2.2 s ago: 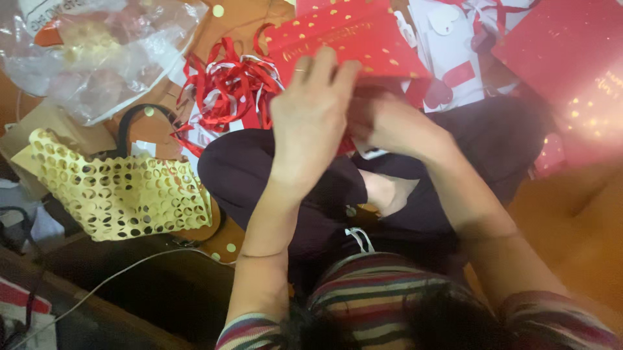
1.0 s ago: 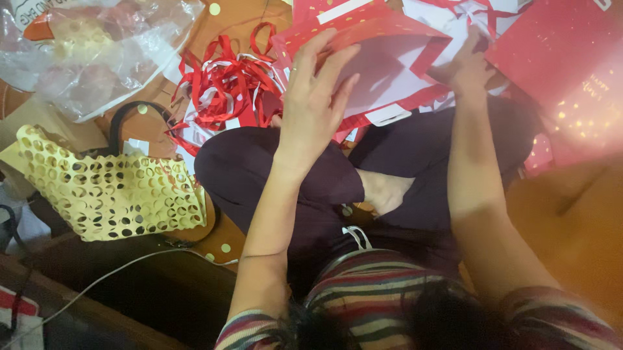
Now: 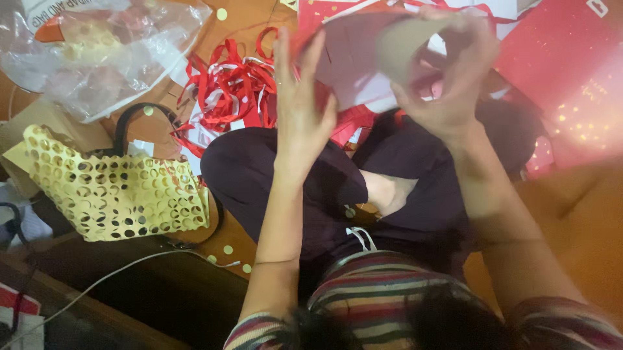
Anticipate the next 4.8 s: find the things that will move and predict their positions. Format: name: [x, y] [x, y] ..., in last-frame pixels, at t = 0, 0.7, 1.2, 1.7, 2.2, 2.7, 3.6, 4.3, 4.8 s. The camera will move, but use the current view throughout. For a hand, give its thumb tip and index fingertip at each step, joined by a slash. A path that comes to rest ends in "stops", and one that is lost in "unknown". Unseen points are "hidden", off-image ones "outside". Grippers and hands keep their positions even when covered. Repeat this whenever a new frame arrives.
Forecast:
red Valentine gift bag with gold hearts: [365, 63] [316, 84] [330, 76] [324, 67] outside [402, 5] outside [383, 16] [383, 24]
left hand: [326, 93]/[318, 34] [328, 116]/[335, 46] [326, 115]/[329, 46] [320, 115]/[305, 45] [330, 63]/[282, 15] [338, 68]/[312, 17] [313, 64]/[313, 58] [321, 62]/[309, 47] [315, 56]/[306, 44]
right hand: [390, 83]/[444, 13] [377, 75]/[372, 49] [361, 87]/[354, 72] [343, 97]/[333, 85] [451, 63]/[502, 2] [396, 74]/[425, 13] [447, 54]/[438, 24] [383, 64]/[398, 50] [396, 60]/[405, 39]

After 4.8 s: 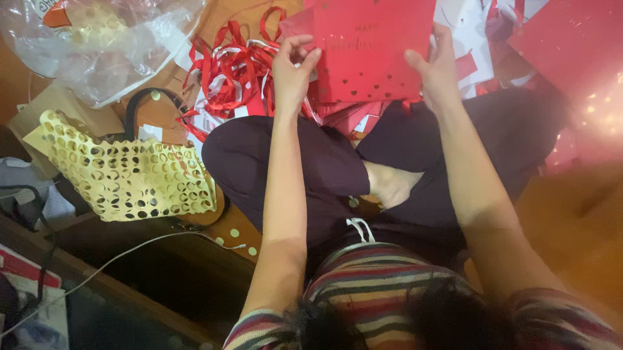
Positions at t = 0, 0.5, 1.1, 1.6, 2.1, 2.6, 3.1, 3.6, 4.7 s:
red Valentine gift bag with gold hearts: [372, 49] [448, 21] [587, 26] stops
red Valentine gift bag with gold hearts: hidden [353, 57] [353, 48] [352, 46] [350, 50] [357, 50] [341, 62] [364, 76] [373, 38]
left hand: [319, 54]/[310, 41] [329, 63]/[321, 42] [354, 88]/[354, 59] [358, 93]/[354, 67] [381, 61]/[356, 50] [394, 81]/[383, 80] [390, 119]/[376, 115] [331, 49]/[320, 45] [383, 27]/outside
right hand: [405, 59]/[416, 35] [471, 50]/[499, 42] [410, 57]/[418, 34] [398, 69]/[409, 43] [375, 87]/[378, 87] [393, 87]/[398, 81] [344, 117]/[345, 104] [462, 42]/[442, 47] [450, 43]/[465, 19]

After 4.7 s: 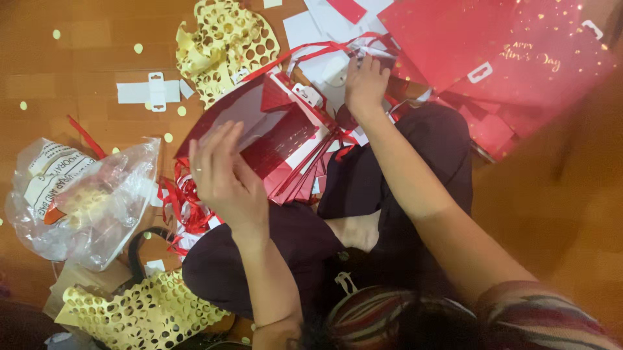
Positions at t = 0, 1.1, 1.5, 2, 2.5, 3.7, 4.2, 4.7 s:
red Valentine gift bag with gold hearts: [258, 131] [237, 123] [237, 123] [237, 123] [237, 123] [237, 123] [237, 123] [247, 138]
white and grey cardboard insert: hidden hidden hidden hidden hidden hidden [321, 57] [202, 112]
white and grey cardboard insert: hidden [327, 61] [343, 94] [338, 117] [279, 161] [241, 207] [228, 255] [228, 255]
red ribbon: [316, 49] [316, 50] [326, 60] [343, 53] stops
left hand: [237, 143]/[241, 117] [349, 72]/[322, 68] [363, 85]/[335, 64] [361, 110]/[348, 84] [324, 156]/[301, 94] [290, 204]/[243, 163] [279, 178]/[233, 154] [221, 166]/[220, 148]
right hand: [356, 80]/[358, 58] [347, 94]/[347, 78] [350, 67]/[356, 36] [393, 9]/[395, 5] [299, 190]/[286, 173] unknown

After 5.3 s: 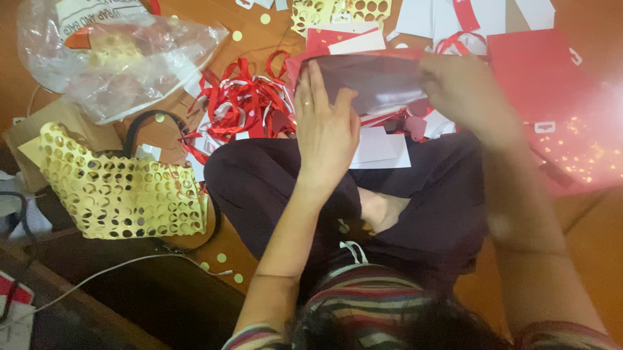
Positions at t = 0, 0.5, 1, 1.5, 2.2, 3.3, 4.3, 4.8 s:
red Valentine gift bag with gold hearts: [365, 86] [377, 85] [397, 84] [370, 78] [355, 80] [380, 87] [381, 79] [375, 75]
white and grey cardboard insert: [380, 83] [386, 106] hidden hidden hidden hidden hidden hidden
left hand: [350, 110]/[351, 92] [369, 131]/[370, 115] [369, 140]/[381, 120] [350, 119]/[359, 92] [348, 135]/[361, 121] [341, 91]/[331, 76] [344, 103]/[312, 72] [347, 108]/[333, 76]
right hand: [426, 84]/[424, 74] [382, 88]/[381, 82] [364, 98]/[363, 92] [354, 104]/[355, 99] [355, 101]/[358, 98] [452, 137]/[490, 63] [403, 101]/[432, 70] [392, 99]/[408, 71]

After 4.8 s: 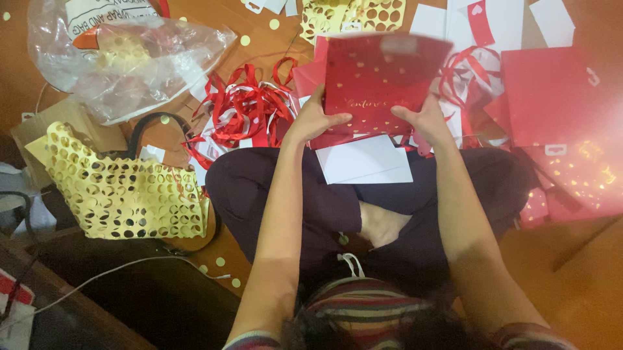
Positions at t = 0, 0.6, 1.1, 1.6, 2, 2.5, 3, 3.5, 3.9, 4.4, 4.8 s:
red Valentine gift bag with gold hearts: [380, 86] [372, 72] [379, 72] [387, 67] [382, 72] [555, 93] [552, 107] stops
cream and red gift bag with toaster picture: hidden hidden hidden hidden hidden [359, 87] [361, 87] [353, 87] [356, 104] [388, 92] [378, 90]
left hand: [349, 117]/[337, 84] [337, 98]/[322, 90] [345, 100]/[339, 86] [348, 102]/[330, 72] [345, 103]/[342, 93] [353, 116]/[354, 100] [368, 131]/[369, 104] [373, 122]/[365, 104] [380, 112]/[368, 107] [391, 134]/[395, 127] [365, 93]/[372, 83]
right hand: [395, 110]/[413, 82] [397, 102]/[401, 85] [394, 103]/[397, 90] [406, 97]/[408, 82] [408, 97]/[413, 80] [529, 90]/[549, 85] [415, 106]/[425, 92] [392, 108]/[390, 102] [383, 119]/[376, 115] [381, 112]/[381, 107] [363, 115]/[362, 109]

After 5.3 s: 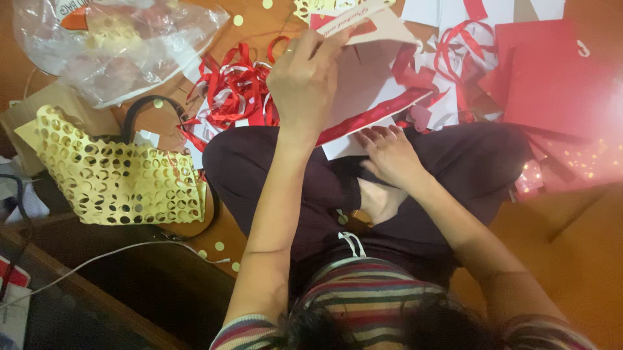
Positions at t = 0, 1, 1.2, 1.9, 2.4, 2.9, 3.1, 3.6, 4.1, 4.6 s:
cream and red gift bag with toaster picture: [370, 73] [360, 91] [360, 85] [371, 78] [381, 74] [392, 72] [390, 66] [394, 70] [392, 66] [380, 45]
white and grey cardboard insert: [350, 146] [384, 183] [438, 211] [363, 101] hidden hidden hidden hidden hidden hidden
white and grey cardboard insert: hidden [360, 166] [389, 159] stops
left hand: [334, 50]/[344, 34] [331, 54]/[331, 44] [338, 57]/[339, 47] [331, 53]/[330, 45] [358, 56]/[360, 48] [354, 29]/[354, 25] [352, 25]/[353, 18] [357, 27]/[359, 19] [352, 22]/[355, 12] [333, 43]/outside
right hand: [367, 162]/[360, 137] [401, 168]/[398, 157] [447, 174]/[428, 165] [412, 108]/[401, 89] [385, 83]/[382, 76] [351, 74]/[353, 65] [355, 80]/[357, 71] [354, 77]/[357, 70] [346, 90]/[348, 78] [424, 62]/[468, 5]

